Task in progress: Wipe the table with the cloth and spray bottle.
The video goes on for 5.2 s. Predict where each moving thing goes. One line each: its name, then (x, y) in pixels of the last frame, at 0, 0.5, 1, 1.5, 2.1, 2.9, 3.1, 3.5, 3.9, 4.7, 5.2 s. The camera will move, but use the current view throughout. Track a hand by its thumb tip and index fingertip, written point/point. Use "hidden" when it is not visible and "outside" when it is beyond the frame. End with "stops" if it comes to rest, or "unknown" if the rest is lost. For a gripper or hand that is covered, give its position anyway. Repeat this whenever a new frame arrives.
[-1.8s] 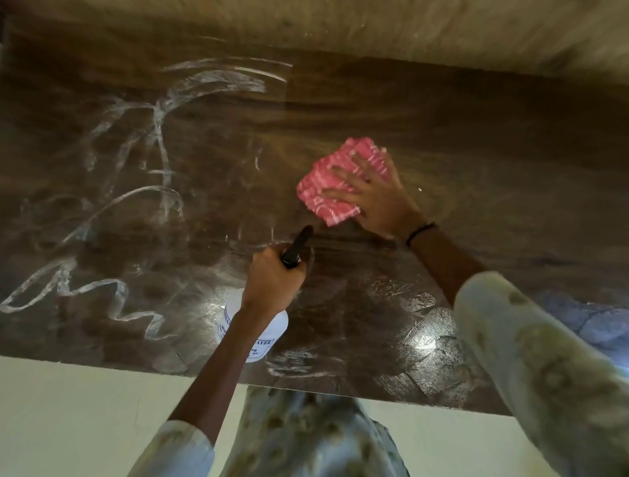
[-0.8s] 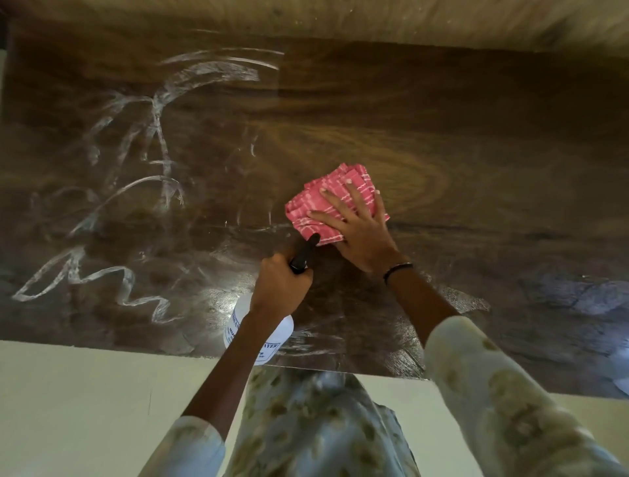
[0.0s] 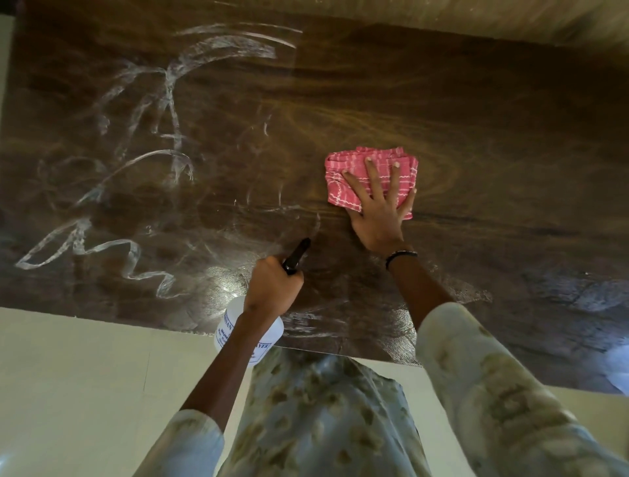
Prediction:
pink checked cloth: (371, 181) (358, 234) (319, 260) (373, 228) (350, 245) (316, 278) (310, 327) (352, 314) (308, 341) (238, 312) (260, 291)
white spray bottle with black nozzle: (258, 317) (256, 324) (258, 353) (253, 374) (230, 383) (214, 395) (201, 403) (187, 403) (184, 420) (159, 421) (124, 385)
left hand: (292, 272)/(292, 282) (296, 275)/(295, 284) (295, 303)/(292, 313) (300, 335)/(296, 344) (277, 349)/(276, 353) (260, 350)/(258, 358) (254, 357)/(247, 371) (241, 358)/(231, 373) (228, 371)/(221, 384) (196, 361)/(183, 380) (164, 330)/(160, 340)
right hand: (348, 207)/(347, 169) (359, 264)/(335, 240) (319, 295)/(299, 268) (354, 255)/(351, 218) (332, 271)/(328, 235) (296, 304)/(292, 271) (299, 358)/(286, 326) (322, 330)/(333, 298) (293, 373)/(291, 338) (229, 345)/(213, 315) (249, 318)/(236, 282)

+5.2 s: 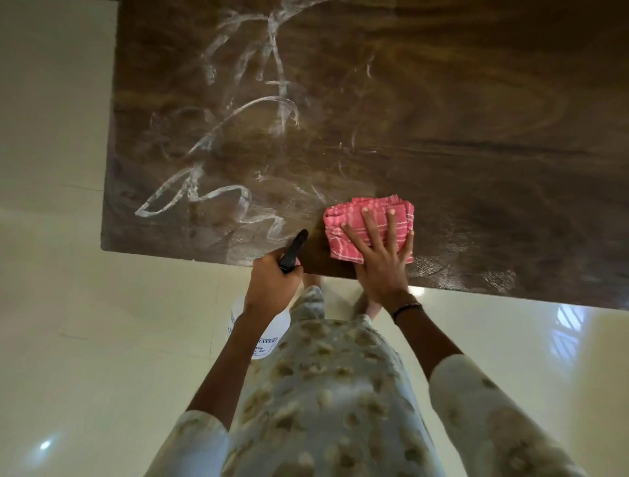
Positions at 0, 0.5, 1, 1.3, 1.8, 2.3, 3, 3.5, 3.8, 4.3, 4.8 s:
pink checked cloth: (370, 229) (389, 238) (392, 223) (378, 178) (390, 184) (367, 181) (404, 128) (355, 122) (410, 75) (398, 79) (414, 59)
white spray bottle with black nozzle: (265, 310) (274, 283) (285, 257) (269, 250) (268, 229) (271, 189) (291, 162) (293, 135) (299, 127) (315, 94) (315, 83)
left hand: (295, 261)/(291, 271) (312, 239)/(309, 251) (322, 218)/(322, 224) (304, 209)/(302, 217) (308, 185)/(302, 198) (316, 148)/(307, 160) (328, 122)/(326, 127) (331, 95)/(330, 96) (335, 79)/(331, 84) (354, 52)/(354, 51) (350, 39)/(351, 43)
right hand: (358, 257)/(348, 221) (377, 268)/(370, 231) (378, 250)/(371, 218) (358, 204)/(357, 166) (378, 212)/(372, 176) (363, 215)/(348, 175) (390, 161)/(385, 116) (343, 155)/(326, 123) (393, 109)/(389, 63) (389, 112)/(376, 77) (398, 95)/(393, 52)

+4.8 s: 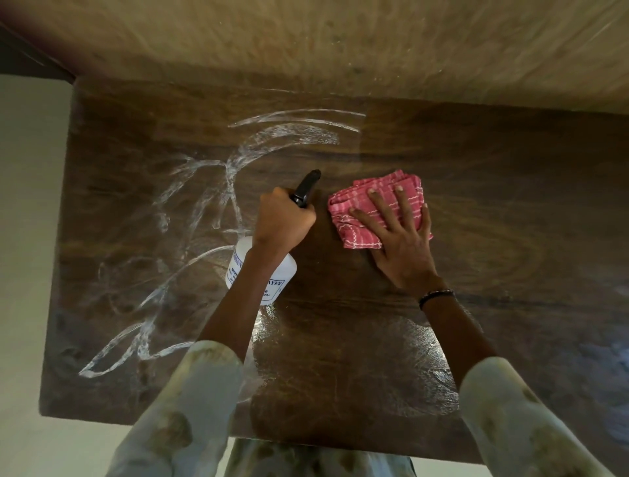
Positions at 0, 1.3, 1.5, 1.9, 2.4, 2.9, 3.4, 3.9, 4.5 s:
pink checked cloth: (379, 209) (337, 109) (310, 140) (339, 165) (311, 122) (279, 157) (238, 159) (266, 174) (276, 176)
white spray bottle with black nozzle: (268, 257) (239, 248) (230, 245) (209, 224) (173, 220) (145, 229) (137, 260) (142, 285) (142, 323)
left hand: (307, 207)/(307, 214) (269, 194)/(268, 202) (259, 192)/(255, 196) (236, 172)/(238, 173) (201, 161)/(201, 162) (182, 174)/(173, 181) (182, 203)/(170, 216) (199, 238)/(180, 258) (197, 275)/(185, 294)
right hand: (365, 241)/(357, 204) (317, 141)/(311, 101) (303, 176)/(285, 140) (327, 198)/(318, 165) (291, 148)/(289, 109) (274, 191)/(258, 157) (229, 194)/(218, 162) (257, 207)/(251, 175) (269, 208)/(256, 174)

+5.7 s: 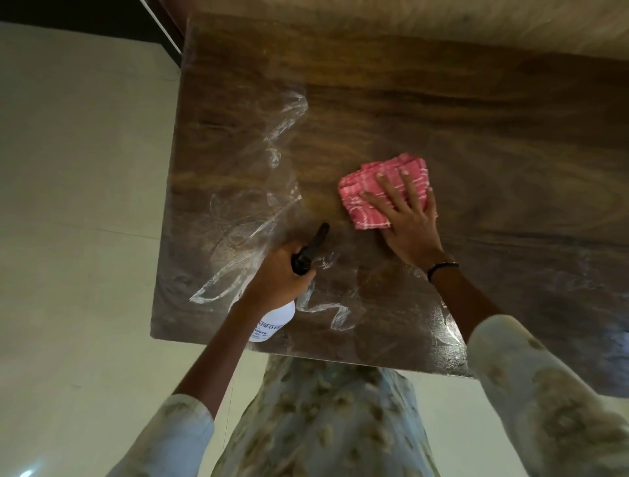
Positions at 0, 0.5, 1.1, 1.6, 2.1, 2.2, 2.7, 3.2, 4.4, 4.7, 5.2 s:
pink checked cloth: (385, 192) (390, 191) (359, 258) (332, 250) (390, 258) (389, 258) (358, 266) (375, 288) (366, 328) (308, 348) (289, 319)
white spray bottle with black nozzle: (272, 298) (275, 315) (256, 322) (254, 346) (275, 400) (275, 407) (258, 409) (258, 421) (236, 443) (215, 441) (191, 430)
left hand: (309, 269)/(308, 265) (317, 290)/(313, 292) (301, 290)/(298, 289) (291, 312)/(290, 309) (318, 368)/(317, 373) (320, 373)/(314, 382) (295, 374)/(292, 370) (289, 383)/(290, 375) (275, 404)/(269, 406) (249, 396)/(248, 395) (230, 384)/(226, 383)
right hand: (378, 222)/(367, 190) (377, 219)/(371, 188) (356, 291)/(340, 258) (323, 283)/(310, 249) (372, 283)/(369, 251) (374, 282)/(371, 250) (344, 291)/(335, 258) (361, 313)/(354, 282) (347, 349)/(345, 317) (299, 378)/(285, 351) (279, 344)/(268, 315)

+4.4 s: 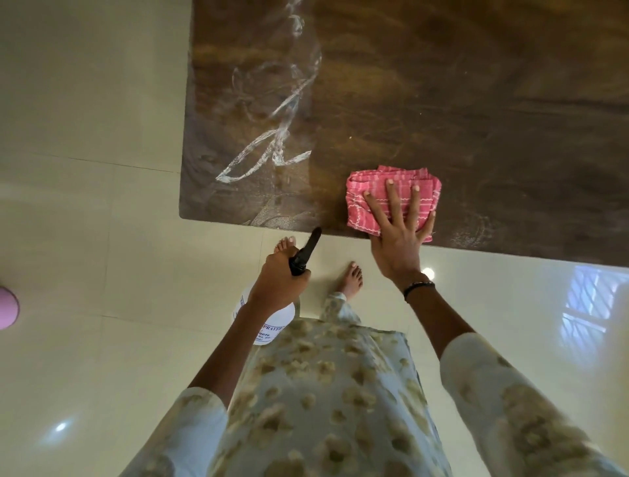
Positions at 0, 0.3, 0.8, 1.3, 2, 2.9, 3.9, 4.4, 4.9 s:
pink checked cloth: (393, 202) (335, 224) (316, 193) (357, 197) (311, 141) (312, 153) (337, 55) (361, 57) (343, 56)
white spray bottle with black nozzle: (269, 301) (249, 294) (226, 284) (225, 251) (212, 220) (214, 184) (228, 142) (230, 110) (240, 75)
left hand: (305, 269)/(299, 270) (280, 256)/(279, 257) (261, 244)/(257, 246) (266, 220)/(265, 219) (250, 184)/(251, 181) (253, 150)/(254, 149) (267, 103)/(267, 104) (267, 67)/(269, 66) (280, 32)/(280, 33)
right hand: (373, 227)/(372, 191) (327, 254)/(312, 226) (307, 221)/(295, 190) (345, 225)/(337, 191) (294, 169)/(288, 132) (306, 184)/(291, 151) (318, 86)/(314, 40) (352, 94)/(339, 48) (345, 97)/(322, 53)

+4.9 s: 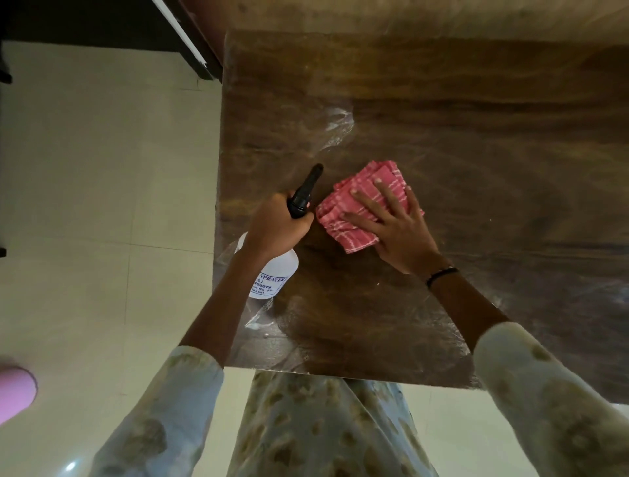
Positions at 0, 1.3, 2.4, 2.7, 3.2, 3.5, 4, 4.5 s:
pink checked cloth: (368, 206) (379, 131) (389, 72) (312, 67) (330, 54) (304, 56) (253, 97) (271, 73)
white spray bottle with black nozzle: (271, 253) (265, 205) (277, 160) (247, 162) (208, 170) (199, 179) (195, 199) (192, 239)
left hand: (310, 212)/(309, 207) (298, 154)/(292, 159) (309, 109)/(302, 110) (278, 104)/(270, 114) (232, 114)/(231, 119) (224, 125)/(222, 131) (218, 150)/(217, 154) (217, 189)/(218, 193)
right hand: (369, 239)/(347, 207) (379, 170)/(359, 134) (378, 106)/(366, 62) (302, 103)/(286, 61) (307, 83)/(304, 39) (291, 88)/(282, 47) (255, 134)/(232, 100) (253, 106)/(246, 67)

